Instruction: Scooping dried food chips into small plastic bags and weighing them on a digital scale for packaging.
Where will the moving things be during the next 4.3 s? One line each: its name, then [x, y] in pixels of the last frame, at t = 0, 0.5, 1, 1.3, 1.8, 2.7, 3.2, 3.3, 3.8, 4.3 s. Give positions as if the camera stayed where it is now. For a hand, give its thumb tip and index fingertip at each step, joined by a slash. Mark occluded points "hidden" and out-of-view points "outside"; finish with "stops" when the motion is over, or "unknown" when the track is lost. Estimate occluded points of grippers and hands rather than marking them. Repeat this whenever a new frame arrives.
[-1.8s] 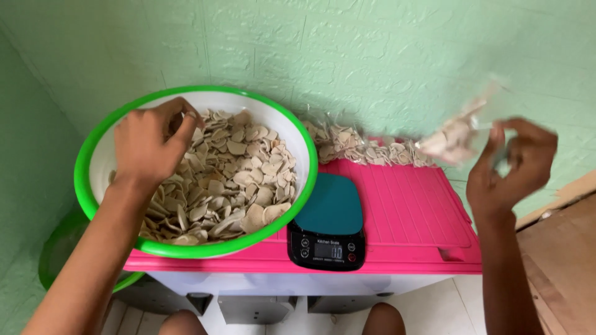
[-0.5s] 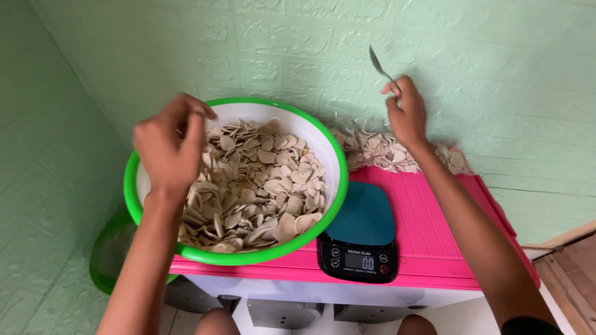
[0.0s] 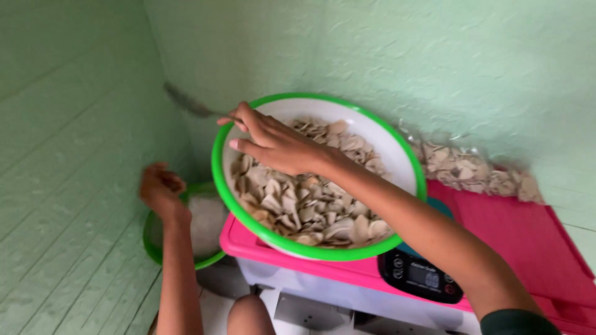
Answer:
metal spoon: [207, 111] [186, 141] [192, 136] [193, 136] [281, 91] [419, 109] [429, 103] [416, 101] [419, 105] [343, 128]
small clear plastic bag: hidden hidden [189, 205] [184, 196] [185, 204] [318, 64] [337, 69] [338, 76] [351, 78] [328, 110]
left hand: [156, 172]/[167, 168] [208, 231]/[183, 219] [184, 214]/[177, 219] [175, 217]/[165, 207] [191, 209]/[150, 205] [334, 74]/[306, 6] [355, 86]/[355, 43] [354, 78]/[356, 52] [355, 99]/[356, 71] [339, 66]/[351, 58]
right hand: [235, 140]/[235, 125] [206, 151]/[208, 133] [209, 155]/[206, 132] [217, 157]/[207, 127] [285, 138]/[290, 109] [398, 99]/[341, 93] [403, 94]/[357, 74] [385, 109]/[350, 78] [386, 127]/[358, 76] [330, 156]/[320, 126]

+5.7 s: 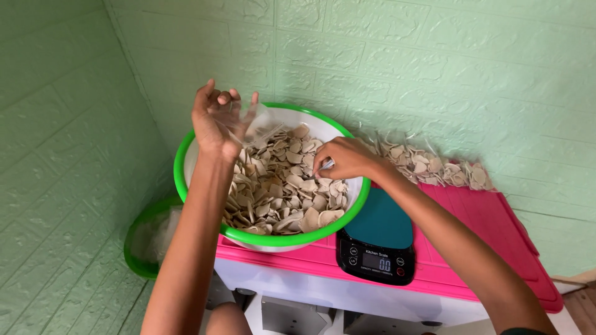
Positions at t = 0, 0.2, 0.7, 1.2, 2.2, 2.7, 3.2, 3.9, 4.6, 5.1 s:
metal spoon: [326, 166] [326, 166] [319, 173] [327, 128] [314, 112] [320, 157] [329, 172] [319, 178] [290, 122] [289, 94]
small clear plastic bag: [240, 121] [241, 122] [238, 121] [237, 118] [230, 127] [231, 126] [231, 126] [229, 124] [233, 126] [269, 117]
left hand: [213, 83]/[215, 102] [212, 84]/[213, 104] [211, 85]/[211, 104] [209, 84]/[210, 102] [195, 99]/[203, 122] [206, 98]/[205, 119] [206, 98]/[203, 119] [204, 97]/[202, 118] [201, 98]/[204, 120] [239, 106]/[252, 102]
right hand: [320, 175]/[320, 176] [317, 181]/[315, 179] [313, 187]/[310, 183] [332, 136]/[328, 132] [328, 113]/[326, 116] [330, 156]/[331, 157] [324, 185]/[321, 185] [319, 183]/[315, 179] [300, 118]/[300, 118] [302, 93]/[296, 95]

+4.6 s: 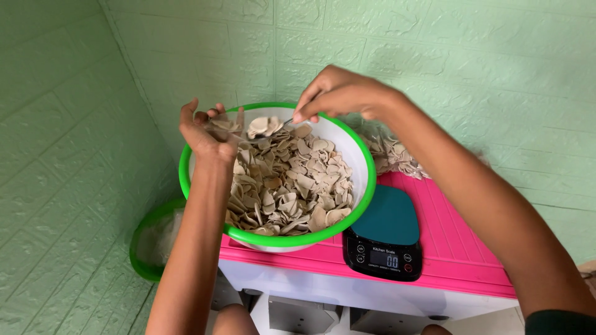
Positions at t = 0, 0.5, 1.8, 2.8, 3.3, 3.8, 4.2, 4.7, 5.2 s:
metal spoon: [284, 124] [282, 96] [312, 91] [318, 93] [327, 93] [338, 91] [309, 106] [316, 139] [314, 163]
small clear plastic bag: [229, 128] [264, 119] [280, 120] [294, 119] [297, 119] [291, 115] [266, 129] [285, 128] [280, 128]
left hand: [197, 102]/[200, 124] [233, 110]/[247, 105] [244, 84]/[280, 115] [284, 122]/[281, 117] [289, 134]/[278, 114] [283, 132]/[273, 114] [274, 136]/[274, 122] [294, 158]/[292, 125] [287, 157]/[289, 131]
right hand: [294, 120]/[294, 120] [295, 94]/[289, 97] [297, 124]/[317, 120] [292, 129]/[315, 120] [303, 122]/[322, 118] [305, 121]/[327, 114] [319, 116]/[316, 129] [327, 142]/[326, 141] [322, 151]/[327, 159]

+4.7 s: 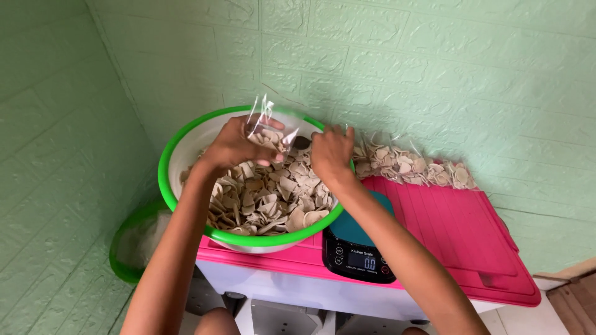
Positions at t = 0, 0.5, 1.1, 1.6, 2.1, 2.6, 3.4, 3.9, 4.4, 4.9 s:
metal spoon: [305, 143] [302, 167] [305, 171] [305, 178] [313, 155] [315, 110] [320, 152] [323, 163] [315, 172] [304, 162]
small clear plastic bag: [272, 130] [267, 130] [262, 128] [267, 132] [271, 137] [276, 144] [265, 122] [270, 131] [266, 132] [264, 132]
left hand: [281, 160]/[280, 128] [274, 159]/[277, 134] [262, 149]/[264, 125] [268, 156]/[270, 131] [270, 164]/[269, 139] [291, 171]/[287, 138] [273, 121]/[272, 114] [283, 158]/[276, 123] stops
right hand: [316, 146]/[315, 145] [311, 155]/[315, 163] [308, 177]/[302, 176] [304, 182]/[298, 179] [320, 156]/[319, 156] [327, 110]/[323, 108] [325, 142]/[327, 144] [323, 166]/[323, 165] [313, 175]/[306, 178] [312, 159]/[306, 158]

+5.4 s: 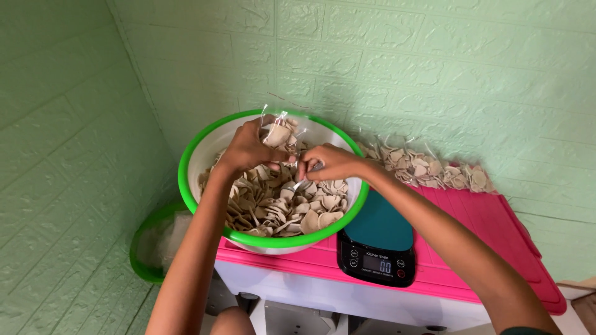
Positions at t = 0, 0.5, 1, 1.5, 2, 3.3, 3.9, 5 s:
metal spoon: [300, 183] [310, 177] [337, 109] [308, 84] [337, 94] [424, 180] [427, 189] [455, 252]
small clear plastic bag: [281, 135] [275, 135] [283, 147] [284, 126] [288, 126] [398, 218] [389, 221] [389, 221]
left hand: [294, 160]/[288, 126] [285, 161]/[277, 130] [295, 175]/[287, 142] [304, 149]/[290, 123] [305, 146]/[291, 119] [302, 142]/[298, 141] [299, 146]/[296, 145] [297, 149]/[292, 152]
right hand: [306, 182]/[300, 180] [318, 179]/[313, 179] [345, 109]/[345, 111] [328, 90]/[322, 81] [298, 126]/[322, 118] [409, 198]/[419, 205] [423, 208]/[420, 203] [429, 261]/[436, 271]

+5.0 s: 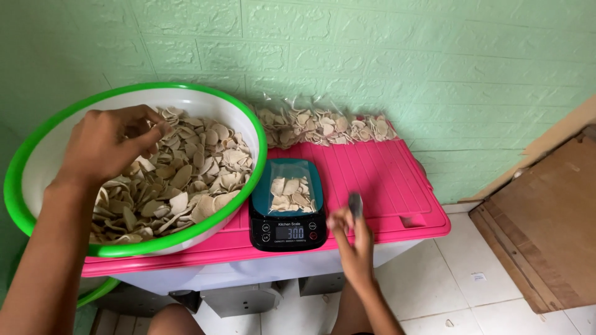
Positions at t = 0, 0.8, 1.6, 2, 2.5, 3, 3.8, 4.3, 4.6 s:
metal spoon: [356, 208] [382, 108] [381, 74] [382, 60] [32, 12] outside outside [129, 60] [152, 72]
small clear plastic bag: [292, 190] [328, 138] [358, 120] [352, 122] stops
small clear plastic bag: hidden hidden hidden hidden hidden [89, 250] [57, 249] outside [72, 69]
left hand: [164, 128]/[163, 132] [154, 124]/[160, 130] [153, 127]/[152, 130] [146, 121]/[143, 124] outside [61, 266]/[51, 261] [49, 253]/[40, 259] outside [77, 87]/[55, 93]
right hand: [333, 222]/[342, 230] [351, 123]/[354, 126] [372, 95]/[372, 92] [373, 80]/[371, 81] [58, 47]/[58, 46] [28, 141]/[17, 128] [27, 128]/[17, 116] [110, 100]/[110, 88] [122, 104]/[119, 87]

